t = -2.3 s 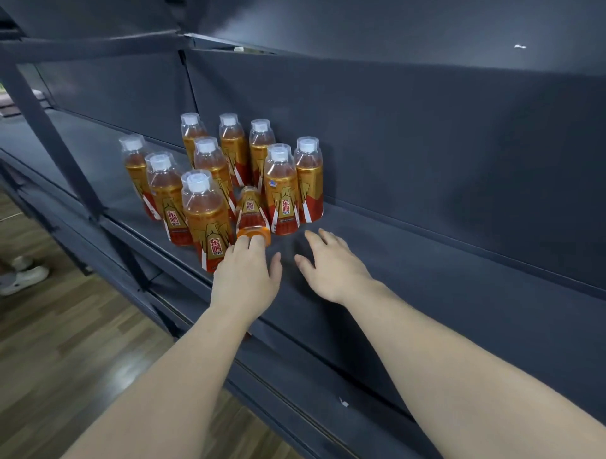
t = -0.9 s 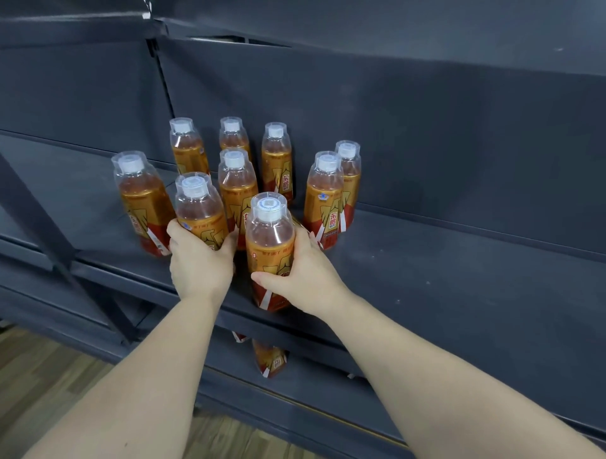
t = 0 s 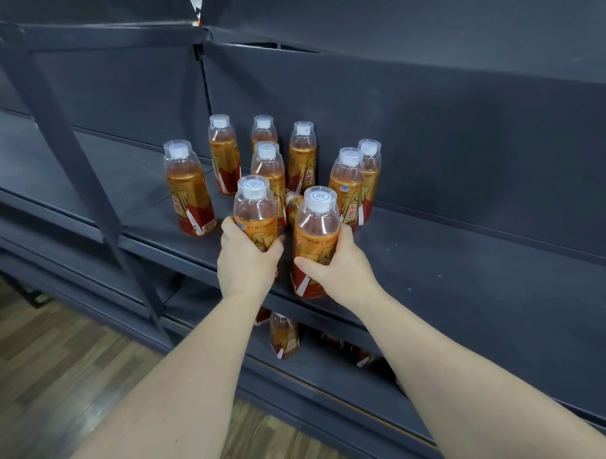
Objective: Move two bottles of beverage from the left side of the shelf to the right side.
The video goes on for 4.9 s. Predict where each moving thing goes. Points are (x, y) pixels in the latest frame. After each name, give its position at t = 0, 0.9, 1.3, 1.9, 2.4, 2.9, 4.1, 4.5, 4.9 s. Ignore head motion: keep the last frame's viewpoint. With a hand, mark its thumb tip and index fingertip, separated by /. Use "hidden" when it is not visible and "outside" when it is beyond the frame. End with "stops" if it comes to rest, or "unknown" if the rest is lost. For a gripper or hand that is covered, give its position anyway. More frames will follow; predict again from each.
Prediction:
amber drink bottle with white cap: (257, 225) (257, 226) (261, 229) (344, 253) (593, 365) outside hidden hidden hidden
amber drink bottle with white cap: (315, 243) (313, 243) (316, 244) (415, 276) outside outside hidden hidden hidden
left hand: (283, 234)/(239, 219) (282, 239)/(237, 219) (287, 238)/(244, 221) (370, 265)/(316, 235) outside/(540, 324) outside unknown
right hand: (295, 255)/(327, 217) (291, 256)/(328, 223) (297, 254)/(331, 223) (383, 279)/(420, 251) outside outside unknown

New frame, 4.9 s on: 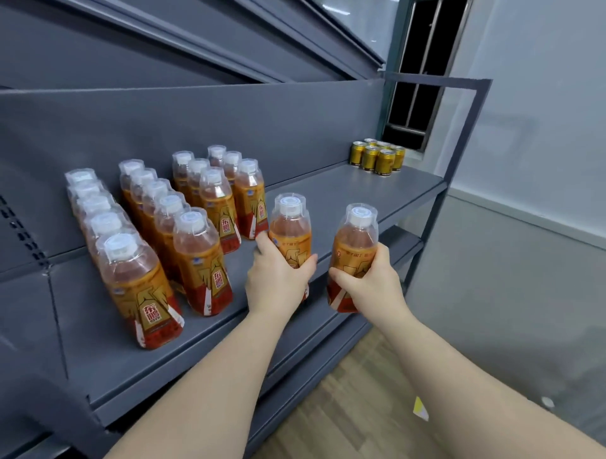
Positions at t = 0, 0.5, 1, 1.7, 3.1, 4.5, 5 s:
amber drink bottle with white cap: (291, 245) (257, 229) (245, 229) (237, 225) (233, 224) (233, 224) hidden
amber drink bottle with white cap: (353, 258) (303, 233) (276, 226) (261, 221) (256, 224) (256, 224) hidden
left hand: (315, 252)/(267, 230) (279, 231)/(232, 222) (267, 230)/(219, 225) (259, 234)/(213, 223) (263, 239)/(216, 231) outside outside
right hand: (331, 267)/(360, 245) (293, 239)/(310, 217) (275, 232)/(286, 208) (265, 231)/(276, 209) (275, 240)/(280, 228) outside outside

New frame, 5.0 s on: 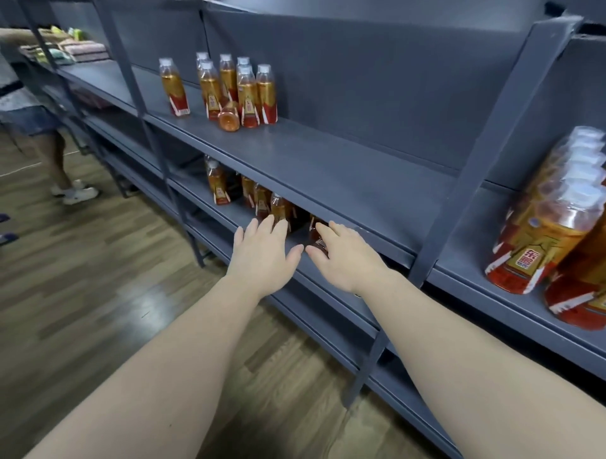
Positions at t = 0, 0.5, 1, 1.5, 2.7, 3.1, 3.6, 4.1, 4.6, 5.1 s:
left hand: (300, 241)/(284, 224) (248, 209)/(238, 198) (186, 178)/(181, 172) (174, 156)/(166, 148) (194, 117)/(194, 109) (206, 114)/(204, 104) (213, 105)/(204, 91) (218, 100)/(210, 86) (210, 98)/(202, 85) (211, 96)/(202, 86)
right hand: (309, 245)/(317, 224) (255, 214)/(266, 198) (191, 181)/(205, 168) (184, 153)/(196, 143) (194, 113)/(207, 104) (210, 111)/(224, 103) (216, 111)/(228, 104) (222, 117)/(231, 106) (213, 113)/(227, 102) (216, 109)/(233, 100)

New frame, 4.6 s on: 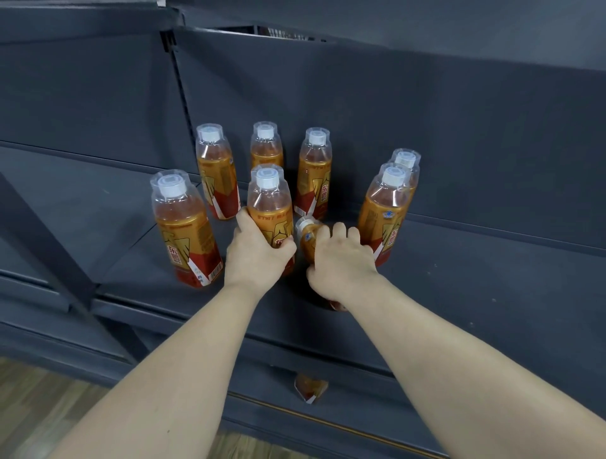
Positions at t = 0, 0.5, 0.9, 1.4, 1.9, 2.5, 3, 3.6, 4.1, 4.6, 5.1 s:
amber drink bottle with white cap: (272, 219) (273, 219) (274, 221) (276, 221) (279, 223) (285, 226) (297, 233) (461, 295) outside outside hidden
amber drink bottle with white cap: (319, 251) (324, 250) (327, 228) (341, 242) (341, 240) (342, 238) (358, 245) (537, 328) outside hidden hidden
left hand: (292, 236)/(249, 205) (296, 232)/(252, 207) (295, 235)/(254, 206) (300, 235)/(256, 212) (301, 238)/(258, 210) (305, 246)/(264, 216) (319, 252)/(276, 219) (494, 327)/(432, 264) outside unknown
right hand: (310, 266)/(324, 231) (307, 253)/(331, 222) (303, 234)/(348, 191) (312, 255)/(361, 220) (311, 256)/(353, 230) (311, 255)/(352, 232) (327, 259)/(373, 236) (510, 347)/(580, 342) outside unknown

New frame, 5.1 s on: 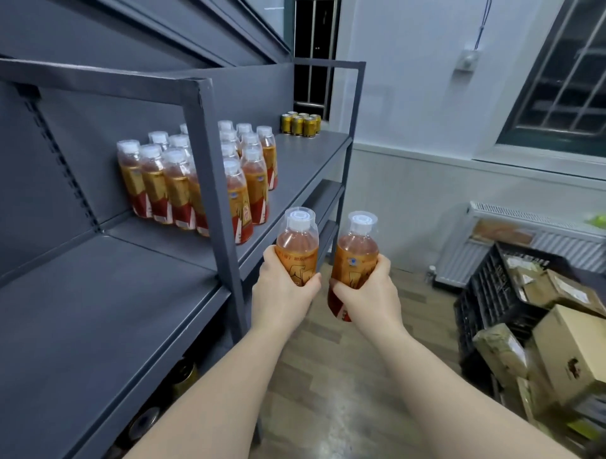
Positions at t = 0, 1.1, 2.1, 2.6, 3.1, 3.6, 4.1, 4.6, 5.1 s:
amber drink bottle with white cap: (297, 257) (328, 183) (277, 169) (277, 172) (271, 175) stops
amber drink bottle with white cap: (354, 265) (367, 186) (296, 161) (290, 162) (280, 166) stops
left hand: (321, 270)/(282, 244) (345, 189)/(314, 179) (290, 170)/(258, 167) (289, 171)/(262, 172) (284, 180)/(258, 176) (283, 178)/(257, 176) (282, 181)/(256, 177) (291, 180)/(260, 176) (306, 194)/(283, 188)
right hand: (335, 280)/(367, 256) (354, 193)/(372, 180) (291, 170)/(298, 156) (288, 170)/(292, 154) (286, 181)/(284, 166) (284, 181)/(286, 169) (283, 183)/(286, 170) (295, 180)/(292, 164) (313, 196)/(296, 185)

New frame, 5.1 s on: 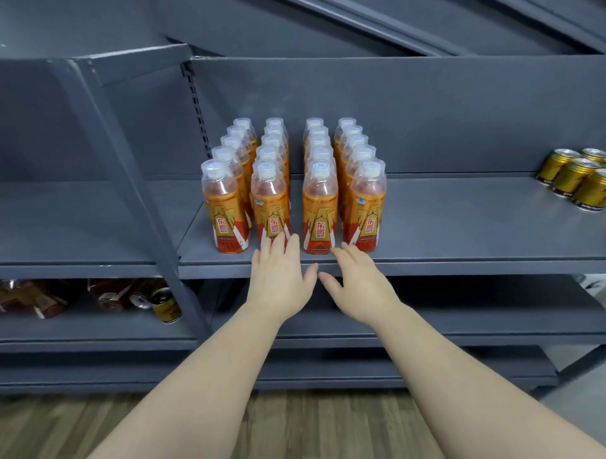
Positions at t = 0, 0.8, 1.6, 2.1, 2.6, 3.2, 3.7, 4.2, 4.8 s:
left hand: (315, 259)/(295, 231) (75, 309)/(57, 285) outside outside outside outside outside outside outside
right hand: (319, 270)/(331, 242) (90, 317)/(110, 277) outside outside outside outside outside outside outside

